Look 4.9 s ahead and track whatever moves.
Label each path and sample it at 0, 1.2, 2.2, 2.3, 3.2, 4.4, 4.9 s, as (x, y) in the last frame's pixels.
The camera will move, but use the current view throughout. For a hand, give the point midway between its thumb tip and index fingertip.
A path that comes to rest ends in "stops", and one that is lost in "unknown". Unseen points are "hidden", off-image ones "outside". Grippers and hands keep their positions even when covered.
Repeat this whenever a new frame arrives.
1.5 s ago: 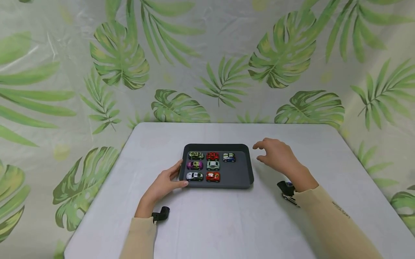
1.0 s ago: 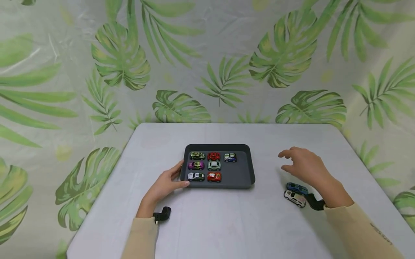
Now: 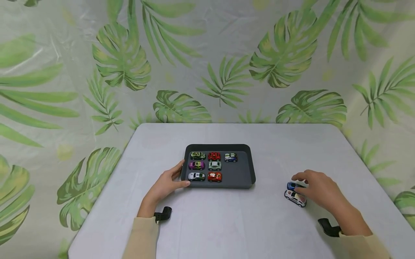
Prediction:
blue toy car: (297, 188) (297, 187) (281, 170) (280, 169) (266, 164) (242, 161) (235, 164)
right hand: (295, 186) (296, 187) (281, 171) (279, 170) (265, 164) (242, 160) (236, 164)

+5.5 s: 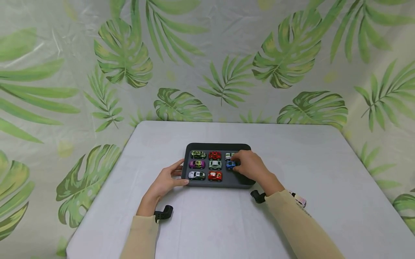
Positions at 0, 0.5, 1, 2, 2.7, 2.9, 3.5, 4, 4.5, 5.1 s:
right hand: (234, 165) (233, 163) (233, 163) (234, 164) (251, 164) (258, 165) (274, 171) (286, 181) (289, 191) (291, 195)

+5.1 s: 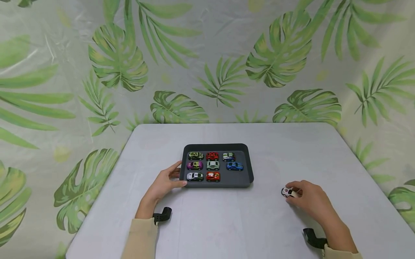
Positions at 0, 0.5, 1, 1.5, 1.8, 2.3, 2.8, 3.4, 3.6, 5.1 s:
white and pink toy car: (291, 194) (290, 194) (290, 192) (287, 189) (283, 185) (276, 178) (269, 172) (260, 165) (257, 164) (232, 174)
right hand: (287, 192) (288, 193) (289, 191) (285, 188) (282, 185) (276, 178) (269, 172) (261, 167) (257, 165) (231, 173)

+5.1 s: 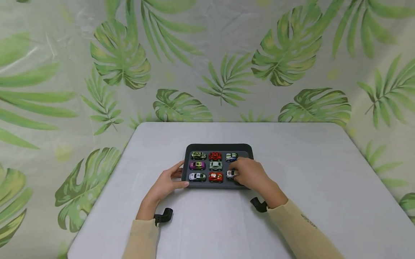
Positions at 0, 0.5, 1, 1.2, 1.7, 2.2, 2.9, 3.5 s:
right hand: (234, 174) (236, 175) (236, 173) (240, 168) (241, 165) (238, 165) (235, 164) (237, 161)

